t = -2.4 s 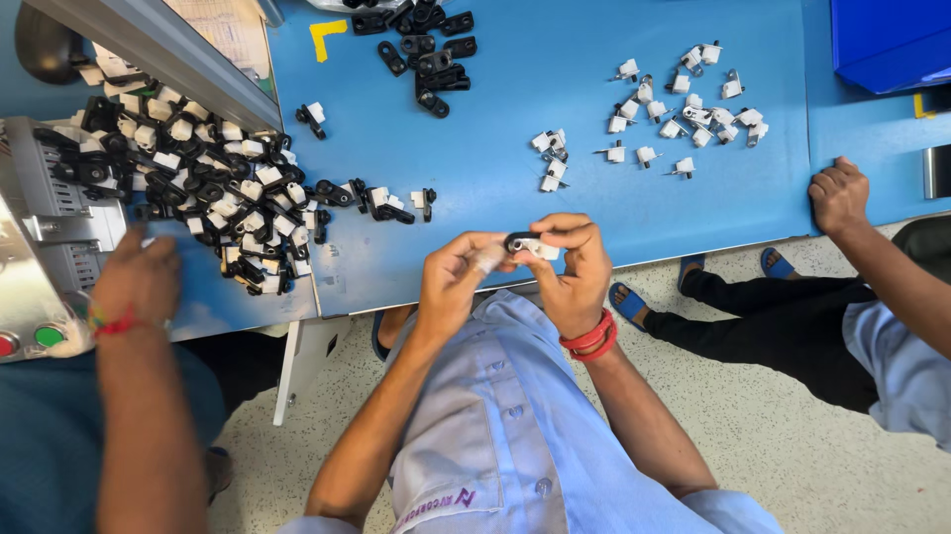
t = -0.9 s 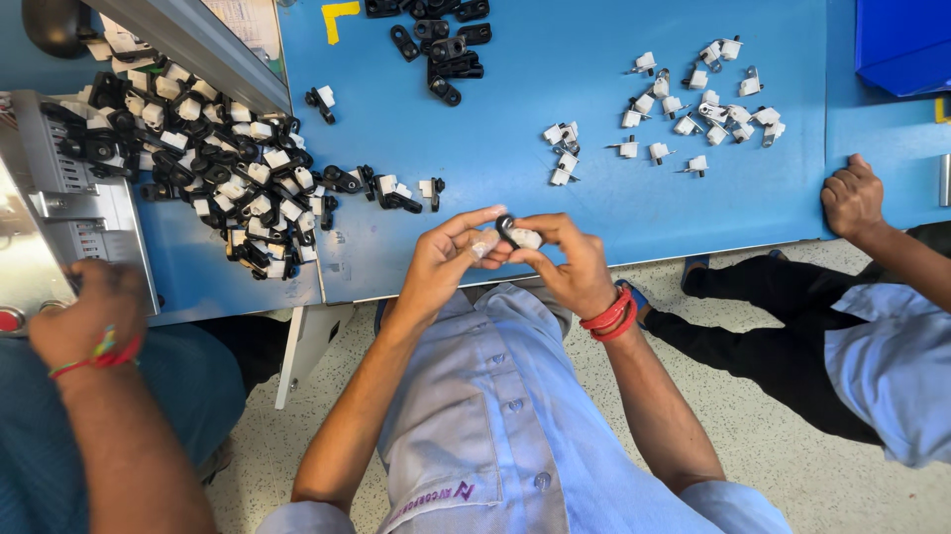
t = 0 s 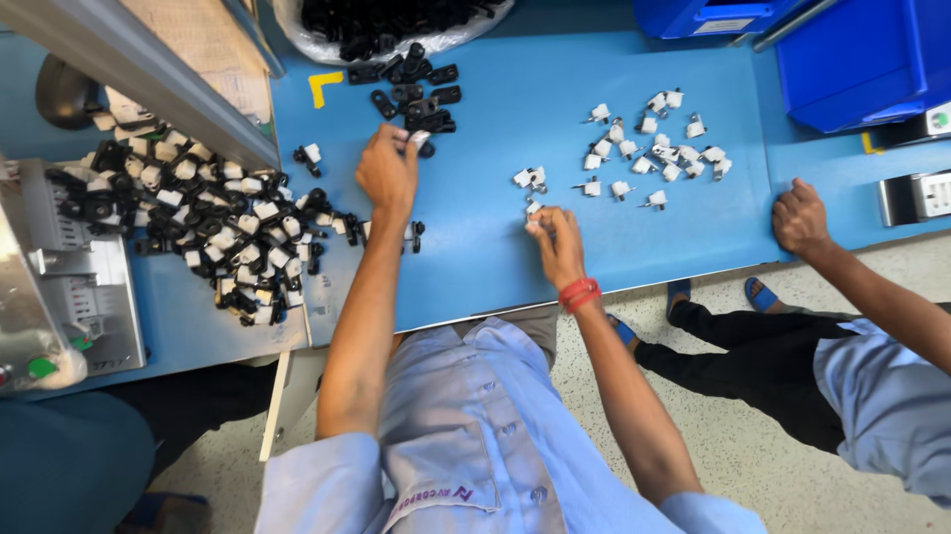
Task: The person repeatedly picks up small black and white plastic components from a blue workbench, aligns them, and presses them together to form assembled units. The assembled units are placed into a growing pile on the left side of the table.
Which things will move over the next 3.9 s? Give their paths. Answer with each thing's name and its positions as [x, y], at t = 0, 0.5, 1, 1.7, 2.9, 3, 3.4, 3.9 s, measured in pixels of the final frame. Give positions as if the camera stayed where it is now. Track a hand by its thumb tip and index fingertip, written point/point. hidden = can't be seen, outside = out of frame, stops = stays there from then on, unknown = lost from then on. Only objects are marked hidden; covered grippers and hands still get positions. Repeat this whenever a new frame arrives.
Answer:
black plastic piece: [422, 145] [478, 248] [473, 303] [497, 271] [491, 269] [494, 279] [506, 286] [512, 270]
white plastic component: [533, 212] [499, 248] [497, 300] [508, 287] [507, 291] [509, 305] [515, 314] [519, 299]
left hand: [413, 139]/[400, 134] [475, 268]/[468, 244] [466, 281]/[475, 289] [480, 294]/[477, 258] [479, 278]/[485, 269] [492, 289]/[495, 276] [468, 302]/[490, 280] [480, 290]/[494, 272]
right hand: [532, 226]/[537, 218] [501, 260]/[499, 235] [505, 296]/[493, 290] [505, 297]/[515, 270] [493, 314]/[513, 280] [491, 329]/[507, 289] [492, 340]/[517, 295] [495, 325]/[525, 280]

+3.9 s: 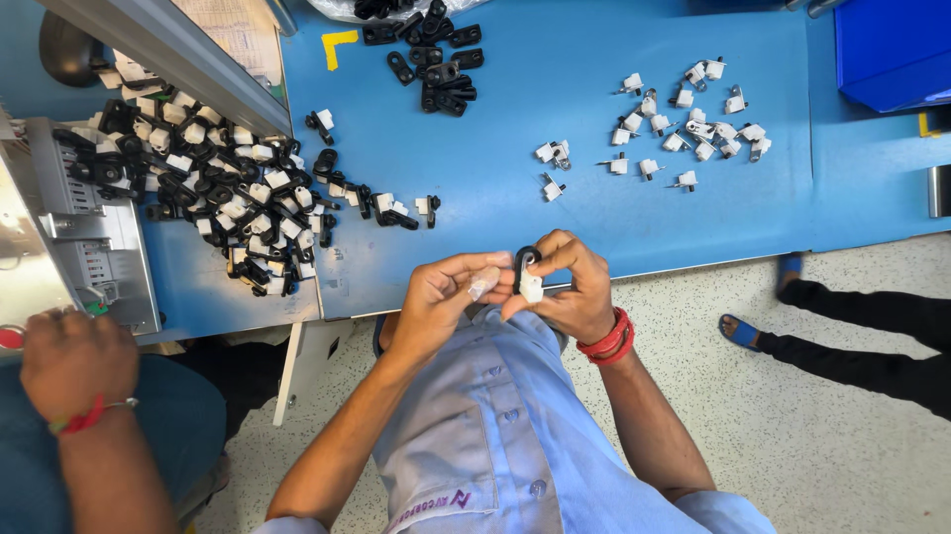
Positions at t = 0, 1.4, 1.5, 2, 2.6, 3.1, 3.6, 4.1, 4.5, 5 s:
black plastic piece: [450, 104] [456, 139] [468, 175] [512, 258] [512, 297] [504, 268] [515, 274] [514, 262] [485, 269] [508, 264]
white plastic component: [551, 190] [538, 263] [544, 272] [513, 241] [513, 281] [515, 274] [532, 279] [535, 278] [499, 297] [520, 288]
left hand: [490, 276]/[506, 258] [448, 148]/[432, 135] [460, 190]/[440, 162] [493, 264]/[493, 228] [488, 281]/[490, 275] [488, 277]/[494, 251] [485, 286]/[498, 275] [496, 273]/[502, 258] [471, 235]/[478, 258] [476, 269]/[496, 250]
right hand: [504, 313]/[538, 268] [527, 266]/[547, 259] [534, 276]/[548, 252] [510, 246]/[513, 222] [523, 280]/[510, 261] [511, 286]/[521, 257] [511, 291]/[545, 263] [514, 284]/[543, 271] [496, 303]/[500, 274] [505, 306]/[523, 269]

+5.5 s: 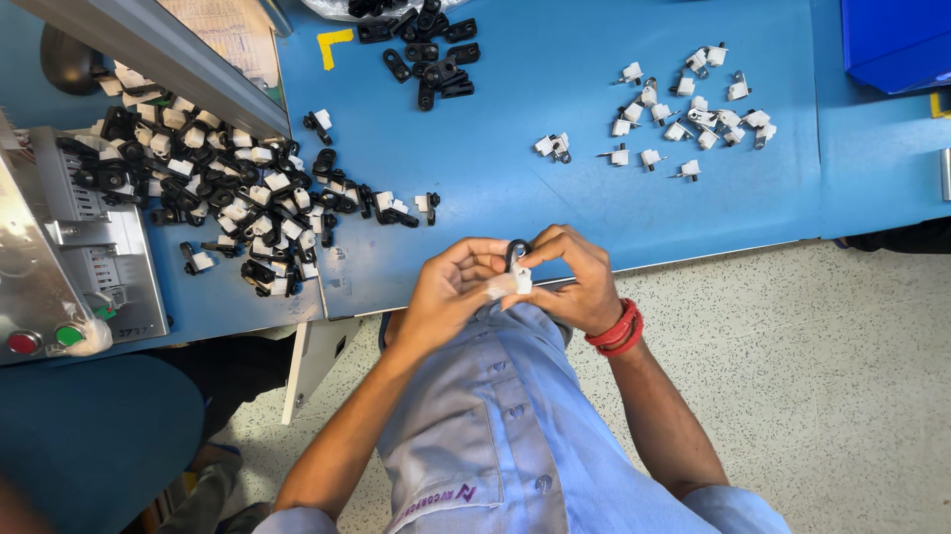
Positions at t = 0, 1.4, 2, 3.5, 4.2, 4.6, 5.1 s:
black plastic piece: hidden hidden [434, 107] [484, 274] [514, 237] [527, 228] [516, 232]
white plastic component: [560, 145] hidden [538, 229] [510, 276] [528, 242] stops
white plastic component: [544, 145] [549, 160] [501, 191] stops
left hand: [498, 279]/[505, 252] [374, 239]/[357, 212] [425, 128]/[423, 89] [479, 247]/[496, 267] [497, 254]/[501, 219] [502, 250]/[511, 243] [498, 239]/[508, 239]
right hand: [504, 302]/[528, 261] [556, 165]/[560, 137] [525, 239]/[540, 222] [523, 278]/[516, 265] [521, 262]/[531, 222] [522, 257]/[554, 232] [527, 246]/[545, 227]

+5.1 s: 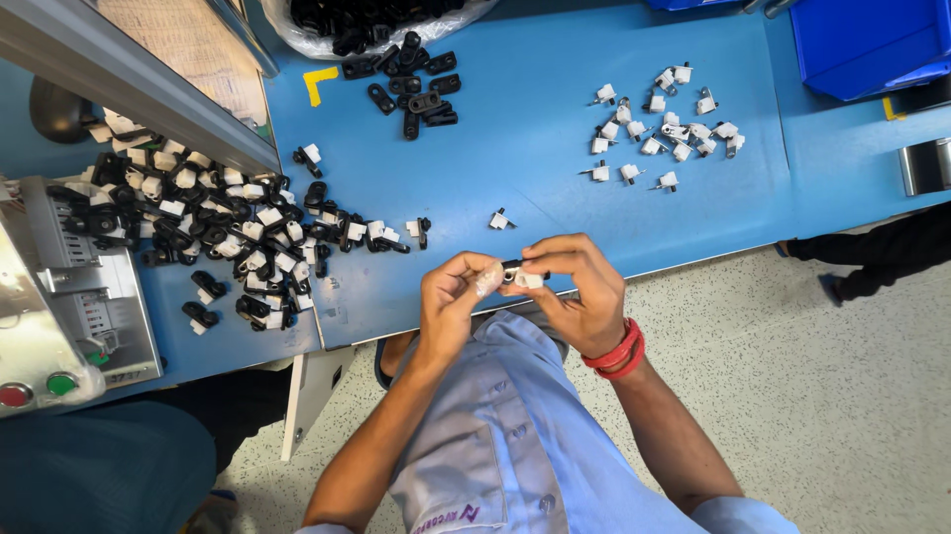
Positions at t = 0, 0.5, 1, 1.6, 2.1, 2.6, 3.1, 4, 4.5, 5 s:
white plastic component: [529, 279] [519, 303] [532, 306] [530, 293] hidden hidden hidden hidden hidden hidden
bunch of assembled black-and-white units: [363, 231] [363, 231] [363, 231] [363, 231] [363, 231] [322, 227] [198, 237] [182, 227] [237, 201] [294, 188]
left hand: [497, 273]/[506, 272] [500, 273]/[504, 269] [512, 284]/[521, 273] [493, 281]/[504, 255] [373, 287]/[376, 268] [195, 301]/[116, 315] [161, 298]/[107, 318] [183, 329]/[129, 354] [226, 291]/[130, 320] [230, 282]/[140, 320]
right hand: [526, 280]/[543, 262] [500, 320]/[524, 280] [510, 329]/[544, 292] [499, 318]/[535, 270] [447, 318]/[450, 246] [352, 262]/[338, 185] [223, 271]/[174, 208] [277, 249]/[248, 207] [274, 215]/[225, 161] [287, 235]/[271, 184]

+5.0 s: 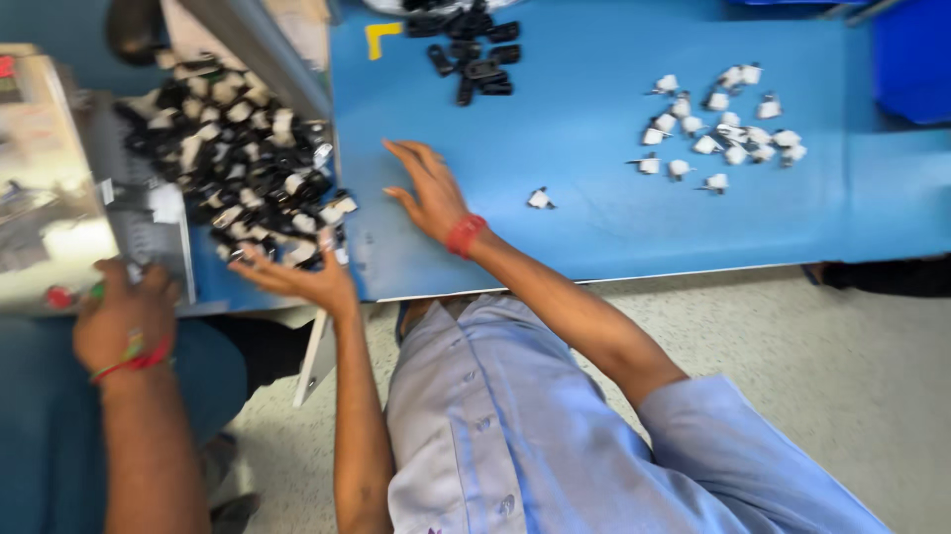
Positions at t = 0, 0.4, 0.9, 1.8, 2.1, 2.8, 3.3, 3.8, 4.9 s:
white plastic component: [539, 197] [681, 219] [689, 203] [689, 203] [689, 203] hidden hidden hidden hidden
bunch of white plastic components: [719, 129] [719, 129] [719, 129] [851, 145] [805, 157] [650, 182] [631, 174] stops
left hand: [329, 227]/[245, 245] [454, 222]/[399, 209] [656, 215]/[636, 165] outside [928, 104]/[936, 115] [740, 98]/[752, 110] [559, 58]/[560, 28] [543, 4]/outside outside
right hand: [392, 193]/[393, 141] [690, 213]/[704, 203] [761, 216]/[843, 216] outside outside/[941, 116] [770, 139]/[758, 117] [646, 200]/[719, 154] [710, 139]/[742, 106] outside

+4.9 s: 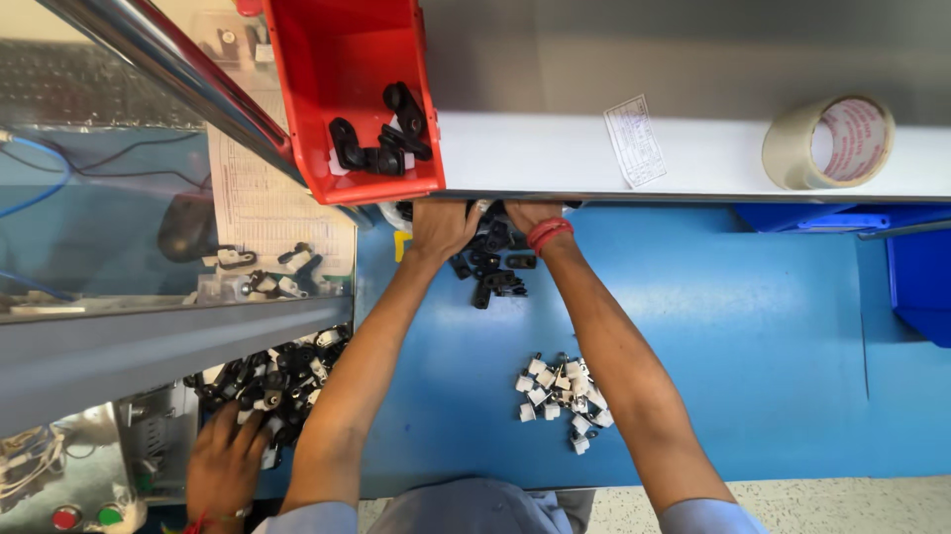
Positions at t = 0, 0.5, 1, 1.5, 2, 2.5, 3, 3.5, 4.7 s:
handful of black plastic pieces: [492, 225] [499, 231] [489, 259] [481, 306] [482, 349] [445, 391] [434, 392] stops
black plastic piece: hidden hidden hidden hidden hidden hidden [376, 440] [401, 448] [477, 494]
white plastic component: hidden hidden hidden hidden hidden hidden hidden [524, 395] [490, 508]
left hand: [489, 197]/[475, 178] [483, 186]/[468, 169] [479, 244]/[457, 209] [468, 308]/[459, 276] [483, 321]/[474, 294] [399, 408]/[368, 388] [362, 430]/[341, 409] [393, 462]/[386, 446] [472, 515]/[462, 483]
right hand: [501, 181]/[506, 161] [506, 177]/[513, 160] [508, 234]/[510, 208] [487, 292]/[493, 259] [487, 308]/[489, 286] [473, 370]/[491, 330] [552, 352]/[555, 334] [531, 397]/[523, 392] [493, 515]/[498, 500]

